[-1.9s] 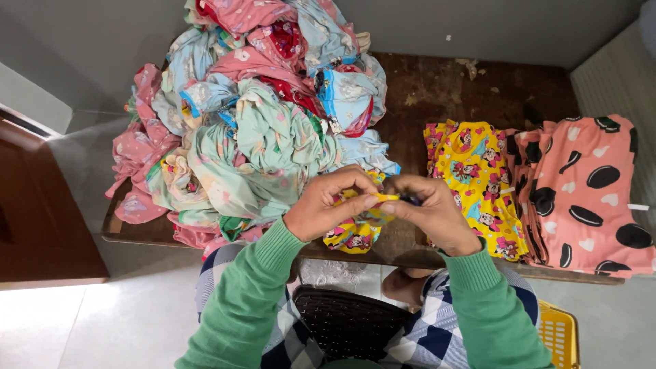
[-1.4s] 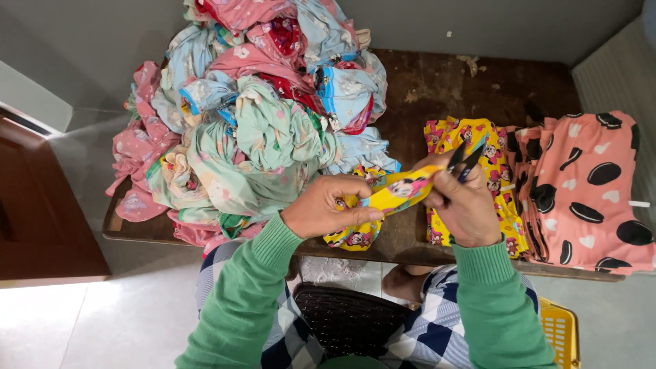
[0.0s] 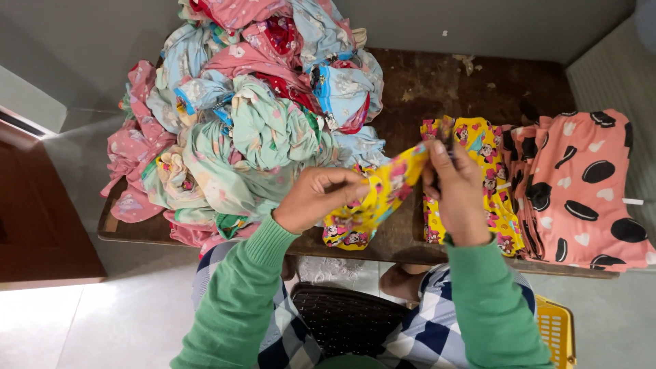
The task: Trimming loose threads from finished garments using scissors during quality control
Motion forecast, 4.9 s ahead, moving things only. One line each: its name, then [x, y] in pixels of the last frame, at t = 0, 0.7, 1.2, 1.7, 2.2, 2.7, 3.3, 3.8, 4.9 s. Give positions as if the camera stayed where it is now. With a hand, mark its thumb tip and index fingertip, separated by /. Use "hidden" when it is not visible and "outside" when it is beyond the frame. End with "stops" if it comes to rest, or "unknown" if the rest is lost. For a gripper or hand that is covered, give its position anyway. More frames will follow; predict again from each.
yellow cartoon-print garment: [371, 203] [355, 218] [355, 212] [354, 219] [353, 217] [352, 216] [354, 221] stops
black thread snips: [446, 141] [409, 187] [420, 211] [410, 187] [415, 188] [399, 194] [398, 198] [395, 198] [407, 198]
left hand: [366, 190]/[369, 190] [369, 192]/[377, 183] [357, 178]/[364, 171] [371, 191]/[378, 183] [367, 186]/[375, 180] [359, 181]/[365, 174] [366, 193]/[374, 190] [365, 193]/[373, 192] [369, 204]/[374, 205]
right hand: [440, 146]/[426, 151] [375, 188]/[383, 180] [399, 243]/[396, 234] [375, 191]/[383, 177] [381, 190]/[387, 188] [395, 190]/[390, 193] [378, 206]/[377, 203] [384, 207]/[381, 208] [378, 216]/[381, 199]

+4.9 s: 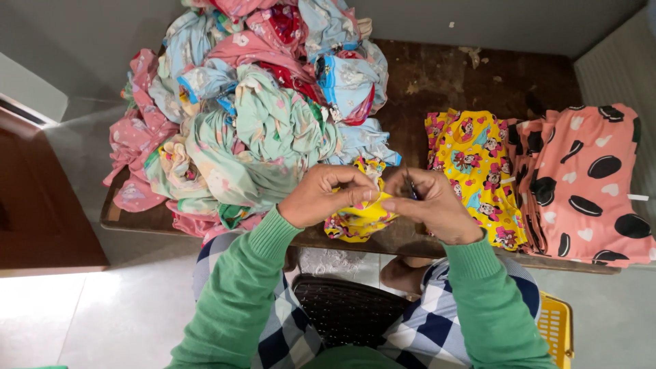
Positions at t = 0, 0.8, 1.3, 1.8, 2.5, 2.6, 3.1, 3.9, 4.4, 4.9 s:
yellow cartoon-print garment: [361, 213] [414, 127] [440, 84] [436, 124] [335, 208] [347, 213] [355, 205] [367, 211] stops
black thread snips: [411, 189] hidden hidden hidden [375, 191] [391, 181] [409, 176] [415, 179] [411, 183] [409, 192]
left hand: [373, 193]/[378, 195] [318, 168]/[323, 157] [324, 196]/[326, 193] [307, 185]/[316, 179] [327, 159]/[331, 133] [344, 181]/[339, 142] [343, 149]/[346, 153] [367, 188]/[369, 176] [369, 191]/[370, 182] [367, 182]/[371, 174]

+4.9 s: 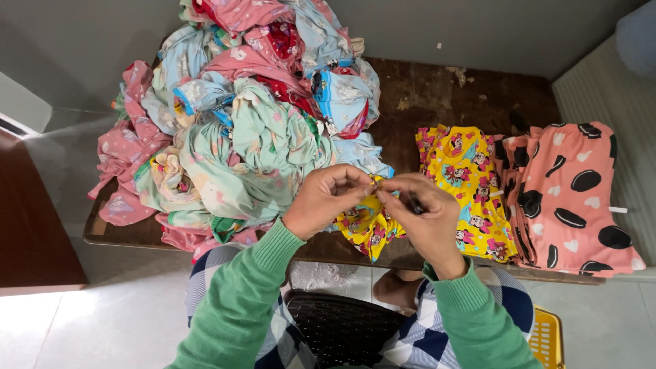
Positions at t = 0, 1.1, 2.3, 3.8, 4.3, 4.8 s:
black thread snips: [411, 201] [408, 202] [388, 192] [398, 193] [409, 187] [397, 191]
left hand: [368, 191]/[372, 184] [364, 194]/[371, 186] [358, 177]/[361, 170] [370, 193]/[377, 186] [368, 194]/[374, 189] [358, 177]/[362, 171]

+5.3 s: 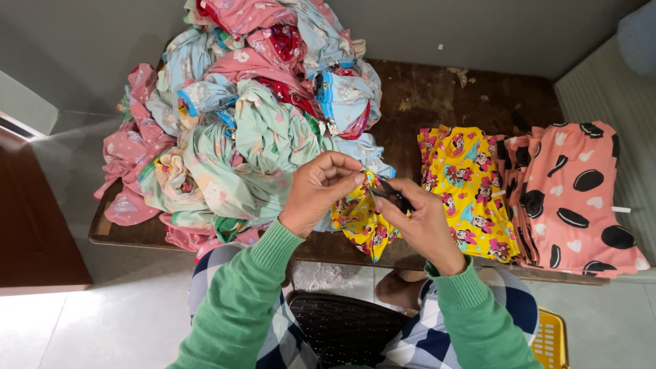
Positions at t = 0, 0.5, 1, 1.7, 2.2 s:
right hand: [377, 199]/[375, 191] [377, 203]/[374, 192] [379, 202]/[371, 194] [378, 214]/[369, 214] [371, 206]/[380, 198]

